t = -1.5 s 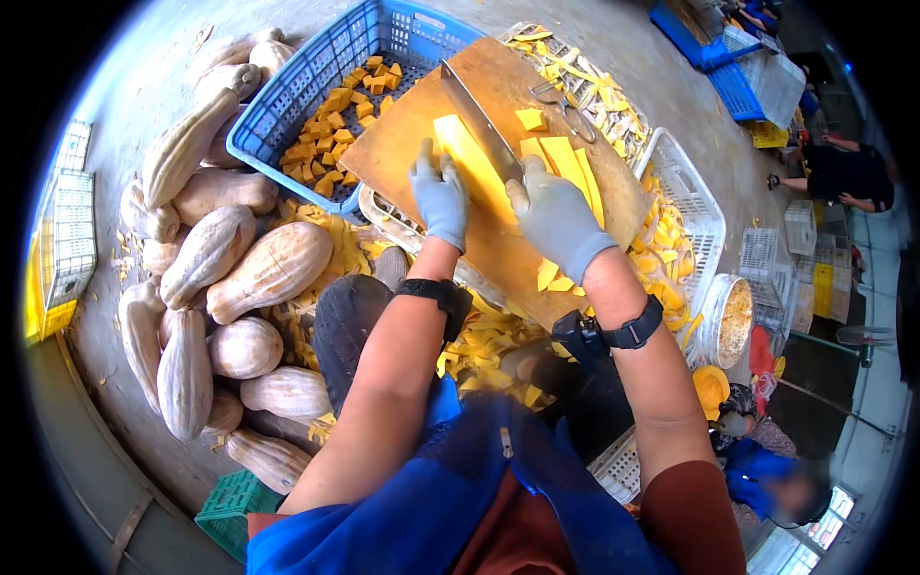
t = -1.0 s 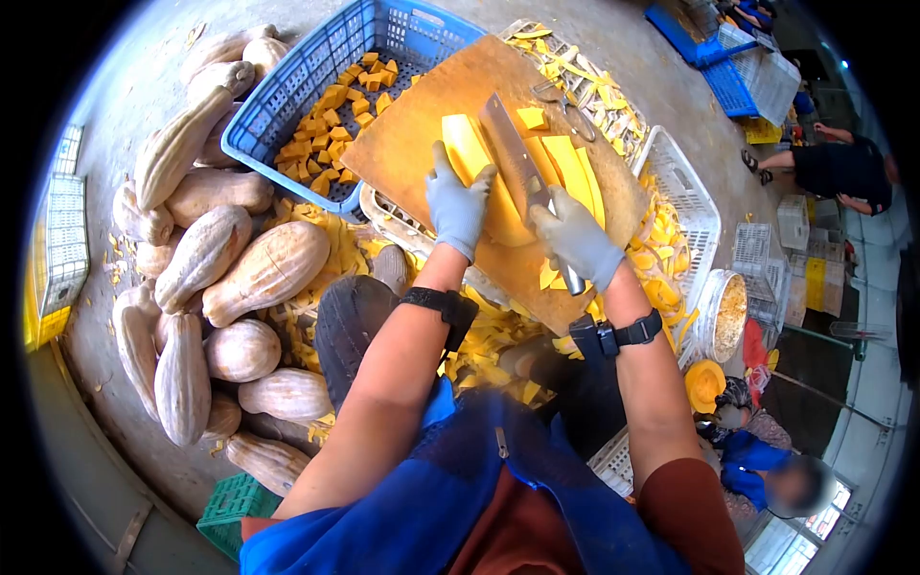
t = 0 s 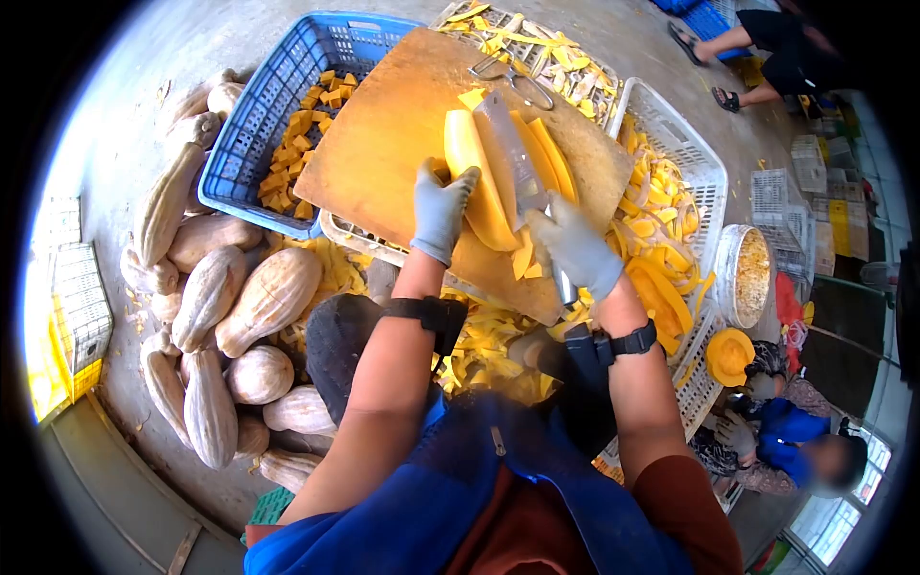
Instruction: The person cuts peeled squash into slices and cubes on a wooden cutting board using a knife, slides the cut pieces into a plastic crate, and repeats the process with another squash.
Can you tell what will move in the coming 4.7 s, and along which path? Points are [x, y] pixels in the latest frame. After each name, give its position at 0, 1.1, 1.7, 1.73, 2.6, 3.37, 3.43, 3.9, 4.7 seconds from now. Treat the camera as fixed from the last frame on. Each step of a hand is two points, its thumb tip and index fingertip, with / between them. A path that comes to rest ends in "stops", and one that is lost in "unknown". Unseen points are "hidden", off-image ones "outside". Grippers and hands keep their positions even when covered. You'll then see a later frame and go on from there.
steel cleaver knife: [515, 170] [526, 188] [493, 151] [493, 152] [473, 143] [493, 220] [497, 223] [536, 266] [484, 99]
peeled squash section: [479, 180] [474, 176] [473, 182] [472, 182] [464, 166] [476, 189] [478, 190] [490, 190] [422, 147]
left hand: [476, 170]/[451, 158] [490, 175]/[439, 154] [469, 171]/[440, 153] [470, 171]/[440, 153] [474, 177]/[441, 156] [468, 172]/[434, 152] [469, 172]/[436, 153] [507, 220]/[455, 152] [412, 201]/[363, 131]
right hand: [529, 213]/[530, 217] [532, 241]/[540, 244] [504, 192]/[511, 189] [504, 191]/[511, 187] [478, 184]/[490, 184] [493, 279]/[505, 279] [501, 283]/[512, 280] [527, 323]/[538, 315] [512, 147]/[520, 142]

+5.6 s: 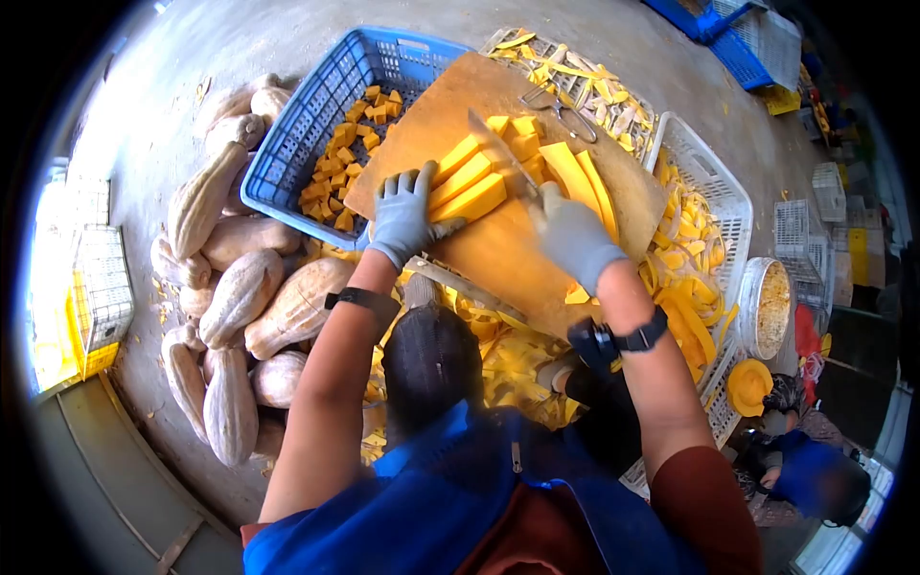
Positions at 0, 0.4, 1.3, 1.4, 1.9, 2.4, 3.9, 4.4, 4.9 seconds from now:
steel cleaver knife: [506, 158] [487, 176] [430, 187] [440, 186] [528, 212] [526, 169] [625, 202] [581, 280] [609, 185]
peeled squash section: [460, 183] [452, 185] [420, 201] [419, 200] [472, 168] [456, 137] hidden hidden hidden
pair of long squash slices: [586, 187] [586, 187] [586, 187] [586, 187] [586, 187] [586, 187] [586, 187] [586, 187] [548, 198]
left hand: [460, 216]/[432, 160] [465, 213]/[427, 160] [424, 226]/[392, 183] [422, 230]/[389, 189] [447, 237]/[436, 197] [439, 184]/[446, 158] [505, 229]/[519, 216] [423, 163]/[425, 136] [525, 216]/[511, 151]
right hand: [533, 206]/[542, 201] [514, 218]/[525, 212] [457, 233]/[470, 230] [461, 239]/[474, 235] [525, 269]/[535, 253] [515, 220]/[526, 208] [610, 257]/[619, 239] [564, 335]/[578, 312] [613, 242]/[617, 223]

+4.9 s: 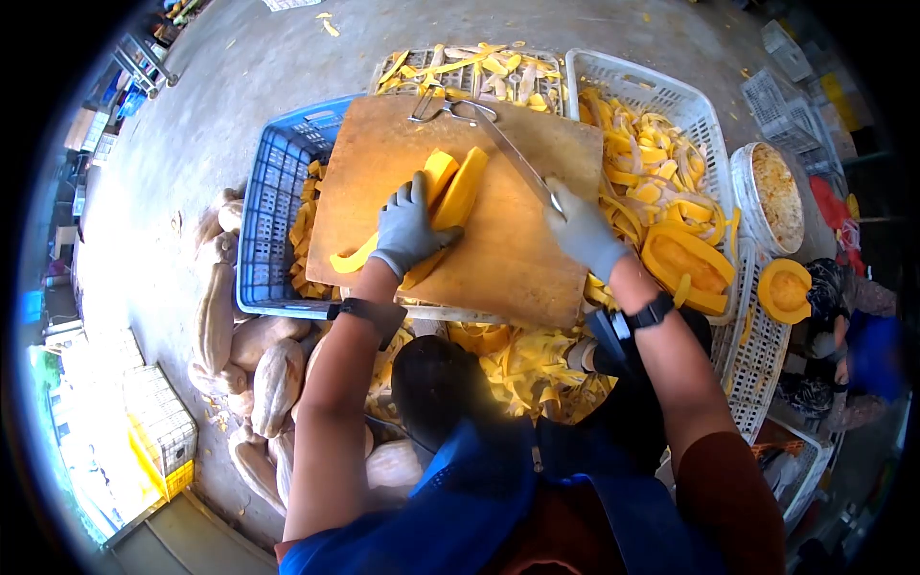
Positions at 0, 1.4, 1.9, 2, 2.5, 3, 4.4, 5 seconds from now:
steel cleaver knife: [517, 158] [426, 160] [420, 207] [424, 208] [408, 222] [387, 224] [376, 185] [477, 216]
pair of long squash slices: [434, 213] [407, 229] [398, 239] [397, 240] [374, 258] [347, 266] [303, 211] hidden
left hand: [457, 227]/[418, 176] [435, 260]/[392, 217] [432, 256]/[392, 219] [430, 253]/[393, 218] [401, 270]/[365, 240] [393, 261]/[353, 241] [373, 243]/[376, 223] [329, 268]/[323, 271]
right hand: [547, 212]/[547, 190] [473, 214]/[486, 203] [457, 245]/[470, 236] [462, 244]/[474, 235] [444, 255]/[459, 246] [422, 264]/[438, 255] [381, 226]/[390, 220] [508, 270]/[494, 233]

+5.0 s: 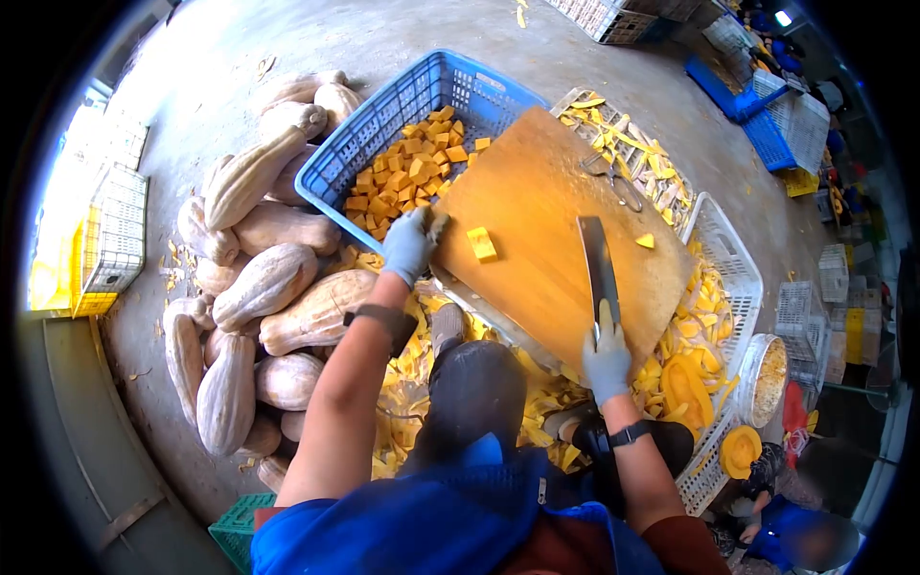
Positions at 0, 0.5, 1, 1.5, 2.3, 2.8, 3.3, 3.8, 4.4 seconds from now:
steel cleaver knife: [599, 273] [630, 291] [587, 282] [620, 274] [623, 267] [624, 276] [585, 274] [589, 269] [551, 269]
small squash chunk: hidden hidden hidden hidden [421, 167] [531, 263] [538, 270] [549, 270] [531, 271]
left hand: [443, 219]/[429, 217] [473, 262]/[490, 245] [427, 251]/[423, 243] [431, 200]/[428, 186] [421, 162]/[424, 156] [522, 277]/[530, 243] [542, 293]/[532, 242] [553, 291]/[544, 243] [526, 287]/[526, 255]
right hand: [594, 328]/[605, 295] [615, 353]/[635, 328] [598, 348]/[609, 319] [608, 330]/[624, 302] [607, 331]/[627, 305] [611, 337]/[630, 311] [580, 346]/[592, 323] [585, 339]/[595, 317] [562, 333]/[571, 318]

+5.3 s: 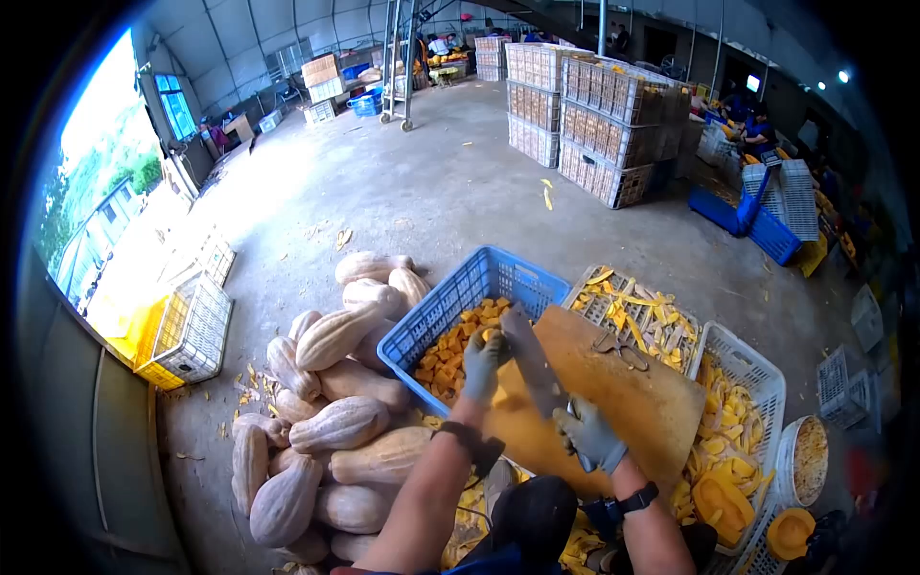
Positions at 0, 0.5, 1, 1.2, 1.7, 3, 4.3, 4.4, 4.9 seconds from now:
steel cleaver knife: [532, 362] [597, 384] [650, 446] [646, 454] [636, 464] [636, 464] [636, 464] [636, 464] [652, 455]
peeled squash half: [789, 533] [789, 533] [789, 533] [789, 533] [789, 533] hidden [590, 445] stops
left hand: [496, 330]/[493, 324] [519, 425]/[524, 404] [503, 399]/[488, 376] [496, 406]/[482, 380] [449, 408]/[448, 394] unknown
right hand: [555, 409]/[552, 403] [601, 427]/[602, 433] [626, 491]/[643, 465] [621, 499]/[637, 477] [758, 504]/[769, 496] [688, 435]/[688, 418] [631, 373]/[633, 359] [644, 397]/[648, 385] [632, 514]/[654, 484]

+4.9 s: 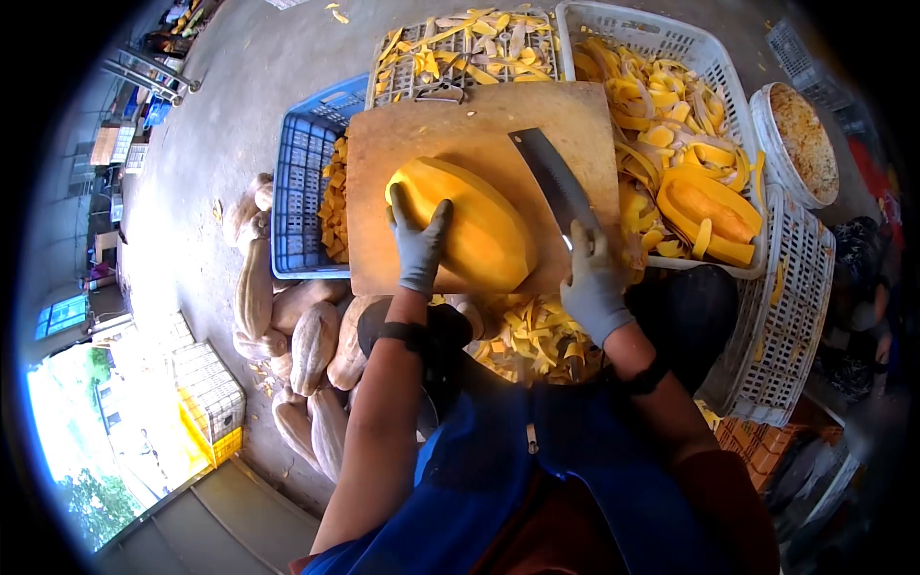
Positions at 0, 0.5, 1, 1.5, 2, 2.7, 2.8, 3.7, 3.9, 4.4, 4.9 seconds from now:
steel cleaver knife: [555, 184] [543, 165] [519, 142] [487, 141] [550, 200] [533, 207] [538, 213] [499, 160] [489, 162] [477, 156] [514, 233]
peeled squash half: [464, 224] [492, 209] [495, 206] [490, 204] [493, 206] [487, 211] stops
left hand: [448, 205]/[396, 185] [471, 158]/[438, 136] [478, 154]/[436, 133] [486, 158]/[437, 133] [487, 155]/[445, 133] [483, 155]/[441, 133] [480, 156]/[440, 133] [452, 154]/[433, 138] [454, 155]/[434, 138] [468, 155]/[437, 138] [465, 155]/[436, 138]
right hand: [569, 272]/[575, 222] [570, 236]/[580, 225] [560, 182]/[568, 183] [520, 172]/[528, 177] [591, 242]/[601, 246] [557, 271]/[569, 269] [561, 275]/[573, 271] [523, 227]/[539, 217] [510, 215]/[526, 208] [488, 200]/[504, 198] [524, 309]/[538, 297]

